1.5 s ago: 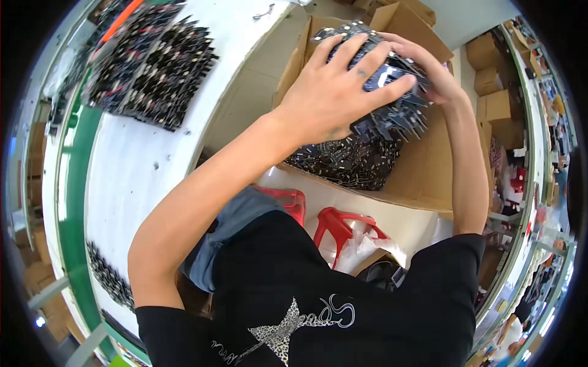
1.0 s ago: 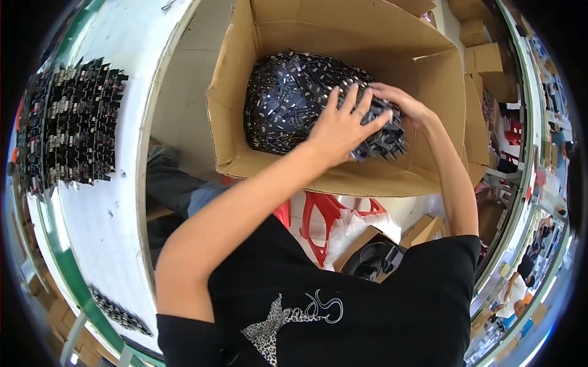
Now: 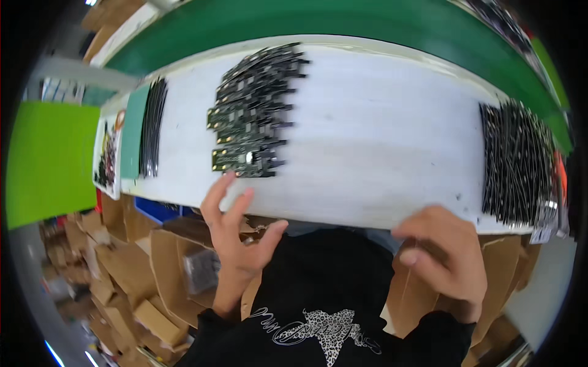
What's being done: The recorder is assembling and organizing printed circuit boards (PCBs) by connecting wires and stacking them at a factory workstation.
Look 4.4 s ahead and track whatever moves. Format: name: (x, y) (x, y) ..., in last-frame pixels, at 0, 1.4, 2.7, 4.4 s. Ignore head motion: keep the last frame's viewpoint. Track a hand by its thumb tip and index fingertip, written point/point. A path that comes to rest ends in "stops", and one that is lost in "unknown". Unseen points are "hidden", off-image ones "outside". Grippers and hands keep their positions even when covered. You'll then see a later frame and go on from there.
stack of black circuit boards: (254, 110) (267, 115) (265, 140) (489, 307)
left hand: (286, 218)/(257, 187) (269, 175)/(265, 113) (269, 178)/(254, 142) (458, 325)/(489, 338)
right hand: (408, 259)/(408, 230) (241, 76)/(284, 63) (235, 98)/(244, 108) (511, 302)/(507, 284)

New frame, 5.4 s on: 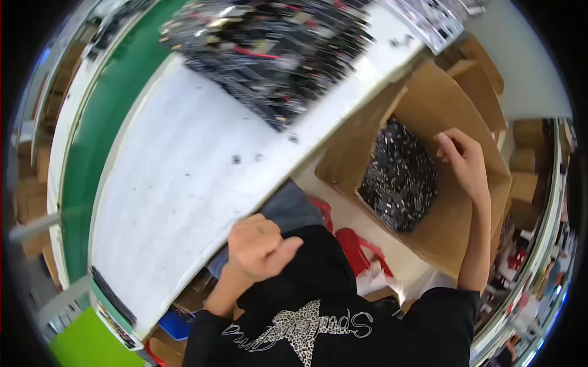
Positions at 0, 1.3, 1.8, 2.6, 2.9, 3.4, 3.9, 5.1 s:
orange-handled cutting pliers: hidden hidden hidden hidden hidden (368, 116) (203, 137) (187, 132)
left hand: (300, 239)/(268, 252) (246, 241)/(227, 256) (242, 241)/(229, 252) (158, 197)/(156, 193) (151, 197)/(152, 196) (242, 246)/(225, 219) (191, 259)/(181, 251) (208, 255)/(207, 243)

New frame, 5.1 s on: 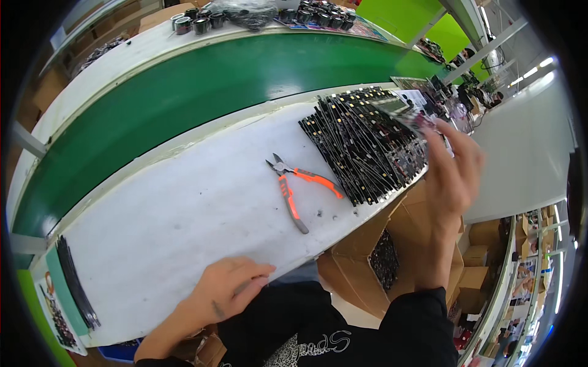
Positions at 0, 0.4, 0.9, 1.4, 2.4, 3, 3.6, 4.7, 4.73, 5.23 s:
black circuit board panel with red wires: (406, 117) (225, 199) (155, 191) (172, 194) (200, 195) (202, 201) (205, 190) (203, 199) (203, 200) (186, 199)
left hand: (261, 281)/(270, 270) (148, 200)/(209, 191) (171, 214)/(169, 193) (170, 220)/(176, 201) (214, 219)/(186, 156) (225, 214)/(185, 159) (216, 223)/(182, 154) (219, 216)/(173, 157) (219, 217)/(173, 157) (220, 218)/(159, 148)
right hand: (429, 147)/(425, 132) (280, 230)/(268, 242) (193, 175)/(190, 169) (199, 164)/(196, 166) (198, 157)/(207, 171) (197, 159)/(200, 179) (197, 169)/(209, 165) (192, 170)/(198, 157) (192, 169)/(197, 157) (214, 137)/(234, 126)

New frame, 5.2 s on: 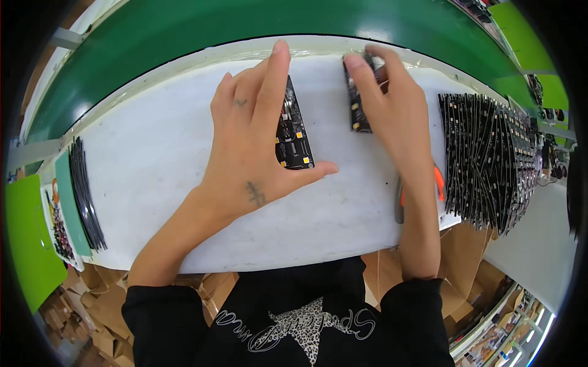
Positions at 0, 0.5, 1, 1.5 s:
black circuit board panel with red wires: (291, 128) (308, 125) (305, 136) (307, 147)
left hand: (319, 164)/(282, 38) (318, 158)/(306, 40) (331, 164)/(337, 80) (337, 169)/(326, 46)
right hand: (356, 60)/(374, 57) (317, 113)/(315, 122) (317, 105)/(320, 119) (420, 50)/(387, 49)

